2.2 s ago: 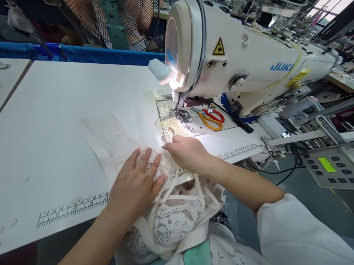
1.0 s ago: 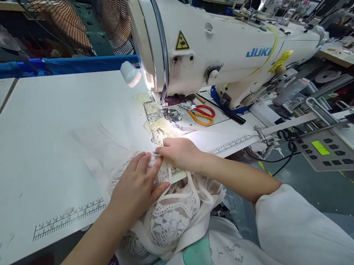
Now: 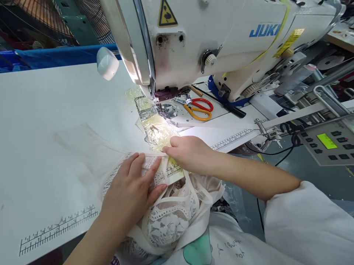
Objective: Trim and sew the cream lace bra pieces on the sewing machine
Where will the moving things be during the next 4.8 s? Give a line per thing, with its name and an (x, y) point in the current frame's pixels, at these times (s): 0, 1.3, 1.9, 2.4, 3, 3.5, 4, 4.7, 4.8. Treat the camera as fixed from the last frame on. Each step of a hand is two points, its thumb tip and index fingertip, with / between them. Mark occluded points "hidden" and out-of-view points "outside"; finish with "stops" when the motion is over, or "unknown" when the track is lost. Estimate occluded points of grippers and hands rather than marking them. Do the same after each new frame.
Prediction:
cream lace bra: (138, 178) (139, 178) (142, 181) (142, 181) (142, 189) (139, 192) (138, 191) (136, 202) (136, 201)
small flat metal tool: hidden hidden hidden hidden (169, 144) (159, 156) hidden hidden hidden
left hand: (163, 182)/(158, 159) (164, 183)/(159, 159) (164, 183)/(159, 159) (165, 183)/(159, 159) (164, 184)/(160, 163) (171, 184)/(162, 160) (168, 184)/(163, 161) (160, 189)/(163, 171) (159, 189)/(165, 171)
right hand: (173, 156)/(170, 156) (170, 155)/(167, 156) (176, 154)/(171, 154) (186, 152)/(182, 154) (174, 148)/(169, 145) (166, 156)/(164, 157) (178, 152)/(171, 152) (165, 166)/(166, 168) (166, 159)/(166, 160)

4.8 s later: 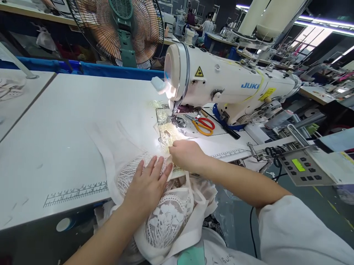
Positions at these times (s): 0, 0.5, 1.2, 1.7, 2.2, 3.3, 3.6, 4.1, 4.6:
cream lace bra: (144, 184) (144, 185) (146, 183) (145, 183) (147, 182) (150, 176) (149, 178) (151, 178) (152, 177)
small flat metal tool: hidden (172, 144) (181, 136) (178, 135) (175, 134) (161, 138) (163, 143) (166, 152) (166, 156)
left hand: (165, 178)/(171, 166) (163, 179)/(171, 167) (161, 179)/(174, 169) (163, 179)/(173, 168) (162, 181)/(173, 169) (164, 179)/(164, 162) (162, 181)/(162, 166) (166, 174)/(165, 159) (164, 176)/(165, 160)
right hand: (174, 155)/(173, 158) (173, 150)/(176, 152) (181, 146)/(181, 148) (177, 155)/(177, 158) (181, 139)/(180, 141) (167, 144)/(165, 147) (167, 147)/(167, 150) (169, 153)/(168, 155) (171, 157)/(171, 160)

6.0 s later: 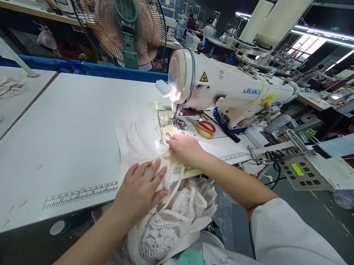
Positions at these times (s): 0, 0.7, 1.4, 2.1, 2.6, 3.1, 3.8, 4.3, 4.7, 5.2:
cream lace bra: (155, 180) (153, 181) (152, 180) (157, 181) (163, 185) (150, 184) (145, 189) stops
small flat metal tool: (168, 141) (159, 155) (167, 140) (174, 127) (200, 142) (161, 143) (147, 136) (150, 142) (143, 146) (146, 148)
left hand: (166, 186)/(165, 169) (167, 180)/(159, 160) (165, 180)/(159, 161) (166, 178)/(156, 158) (162, 183)/(159, 169) (147, 156)/(143, 146) (146, 166)/(141, 148) (149, 170)/(142, 154) (148, 170)/(145, 153) (148, 169)/(147, 153)
right hand: (172, 147)/(171, 150) (163, 156)/(163, 158) (171, 153)/(164, 151) (181, 133)/(177, 135) (206, 147)/(204, 150) (163, 155)/(166, 152) (152, 140)/(151, 143) (151, 144)/(149, 142) (144, 146)/(146, 149) (150, 148)/(151, 152)

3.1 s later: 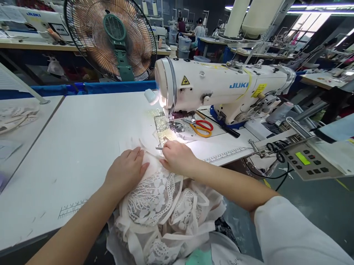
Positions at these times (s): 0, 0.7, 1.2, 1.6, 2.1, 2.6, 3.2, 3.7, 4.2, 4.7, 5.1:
cream lace bra: (152, 188) (148, 193) (148, 193) (148, 194) (147, 194) (147, 195) (147, 193) (148, 199) (148, 197) (146, 201) (146, 200)
small flat metal tool: (159, 148) (145, 143) (147, 147) (141, 152) (144, 153) hidden hidden hidden (142, 150) (136, 152) (140, 151)
left hand: (146, 161)/(143, 152) (147, 171)/(142, 154) (150, 174)/(143, 159) (149, 174)/(146, 159) (149, 174)/(147, 159) (148, 172)/(147, 159) (144, 173)/(142, 160) (151, 179)/(144, 162) (148, 173)/(141, 158) stops
right hand: (161, 159)/(165, 156) (151, 145)/(151, 149) (150, 149)/(148, 148) (144, 152)/(146, 155) (149, 154)/(151, 157) (149, 154)/(147, 154) (164, 137)/(164, 140) (160, 154)/(160, 156) (146, 151)/(142, 149) (142, 154)/(142, 156) (144, 156)/(142, 158)

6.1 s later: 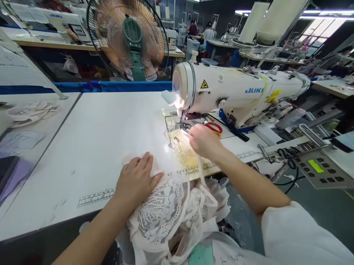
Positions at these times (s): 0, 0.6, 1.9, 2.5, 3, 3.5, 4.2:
cream lace bra: (159, 202) (167, 181) (165, 194) (163, 195) (161, 195) (161, 195) (171, 196)
red and orange scissors: (213, 129) (213, 129) (227, 190) (198, 198) (198, 197) (196, 197) (221, 169)
small flat metal tool: (186, 132) (244, 161) (228, 139) stops
left hand: (158, 172)/(151, 157) (171, 143)/(156, 140) (164, 182)/(150, 186) (164, 184)/(149, 187) (160, 184)/(148, 189) (161, 186)/(150, 187) (164, 186)/(158, 187)
right hand: (191, 139)/(189, 142) (253, 166)/(248, 170) (240, 198)/(213, 199) (198, 185)/(186, 214) (200, 185)/(187, 214) (197, 186)/(184, 213) (218, 167)/(209, 181)

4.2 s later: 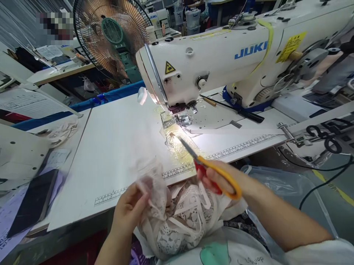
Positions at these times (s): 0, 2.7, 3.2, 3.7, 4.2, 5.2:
cream lace bra: (158, 200) (190, 173) (189, 176) (195, 162) (188, 173) (188, 165)
red and orange scissors: (209, 169) (208, 112) stops
left hand: (146, 193)/(146, 191) (180, 144)/(178, 133) (179, 146)/(178, 135) (179, 139)/(178, 129) (176, 137)/(177, 130) (176, 137)/(178, 131)
right hand: (201, 169)/(201, 181) (205, 184)/(193, 185) unknown

